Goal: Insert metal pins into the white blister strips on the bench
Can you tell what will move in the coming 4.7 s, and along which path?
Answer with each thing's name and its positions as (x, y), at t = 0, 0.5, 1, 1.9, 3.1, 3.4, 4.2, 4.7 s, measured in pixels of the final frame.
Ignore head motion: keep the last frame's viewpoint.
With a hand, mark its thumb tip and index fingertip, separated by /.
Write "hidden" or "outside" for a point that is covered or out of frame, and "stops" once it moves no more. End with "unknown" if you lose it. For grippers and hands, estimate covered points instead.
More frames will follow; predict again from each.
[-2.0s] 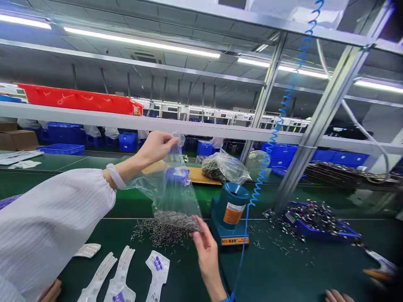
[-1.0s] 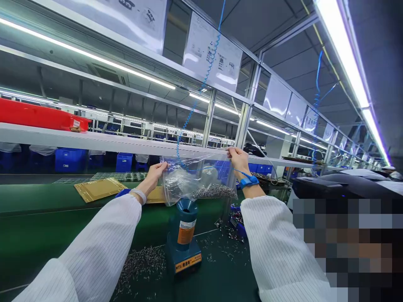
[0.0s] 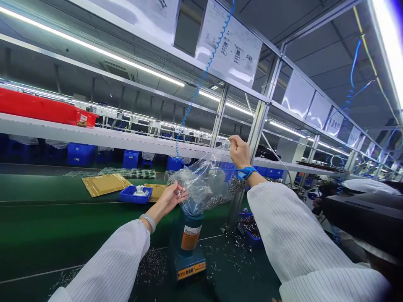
clear plastic bag of metal pins: (207, 181) (205, 181) (205, 183) (211, 179) (218, 178) (218, 179) (223, 177) (194, 168)
left hand: (179, 177)/(180, 190) (200, 210)/(199, 211) (197, 207)/(193, 217) (195, 196)/(195, 204) (196, 189)/(200, 191) (203, 198)/(206, 201) (199, 193)/(197, 192) (159, 152)/(160, 159)
right hand: (232, 138)/(227, 141) (226, 130)/(222, 135) (226, 131)/(222, 136) (240, 135)/(236, 139) (249, 137)/(244, 142) (247, 138)/(242, 143) (256, 139)/(251, 144) (227, 144)/(223, 149)

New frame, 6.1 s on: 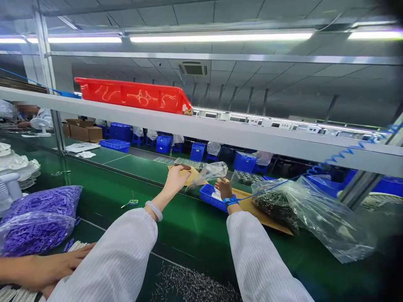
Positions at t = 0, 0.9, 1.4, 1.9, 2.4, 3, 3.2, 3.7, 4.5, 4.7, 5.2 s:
clear plastic bag of metal pins: (203, 174) (207, 184) stops
left hand: (192, 169)/(190, 169) (269, 258)/(263, 242) unknown

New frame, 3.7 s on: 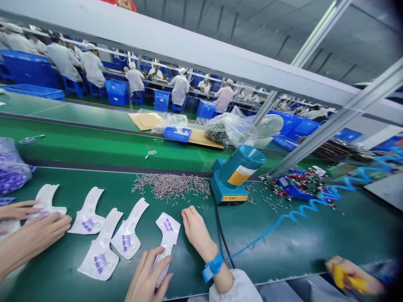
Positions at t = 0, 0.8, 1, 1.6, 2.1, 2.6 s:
white curved strip with purple inserts: (168, 237) (178, 239) (178, 238) stops
right hand: (186, 213)/(181, 217) (180, 245)/(182, 256) (174, 246)/(177, 257) (171, 247)/(175, 257) (171, 246)/(176, 253) (170, 246)/(176, 250)

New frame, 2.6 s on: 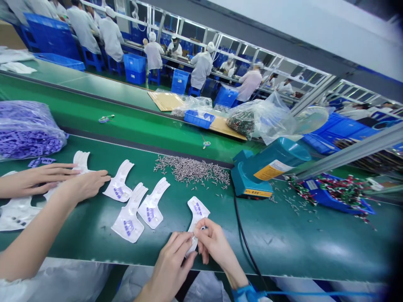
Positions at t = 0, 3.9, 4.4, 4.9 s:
white curved strip with purple inserts: (198, 218) (396, 225) hidden hidden
right hand: (192, 226)/(195, 230) (378, 224)/(399, 225) (312, 207)/(320, 208) (312, 202)/(307, 203)

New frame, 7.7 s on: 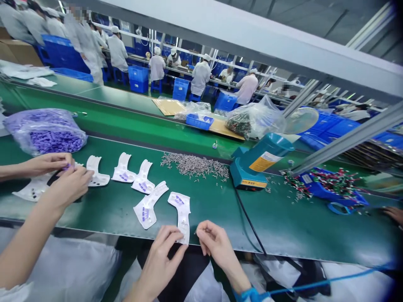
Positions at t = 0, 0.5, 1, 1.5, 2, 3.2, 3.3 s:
white curved strip with purple inserts: (183, 214) (184, 212) (185, 209) stops
left hand: (183, 242)/(185, 240) (185, 241)/(189, 231) (185, 238)/(190, 237) (185, 237)/(188, 241) (185, 237)/(187, 241) (185, 232)/(190, 233) (185, 231)/(189, 233)
right hand: (194, 228)/(197, 236) (186, 219)/(191, 223) (183, 218)/(188, 221) (181, 218)/(188, 218) (183, 216)/(189, 216) (206, 185)/(202, 186) (207, 186)/(203, 187)

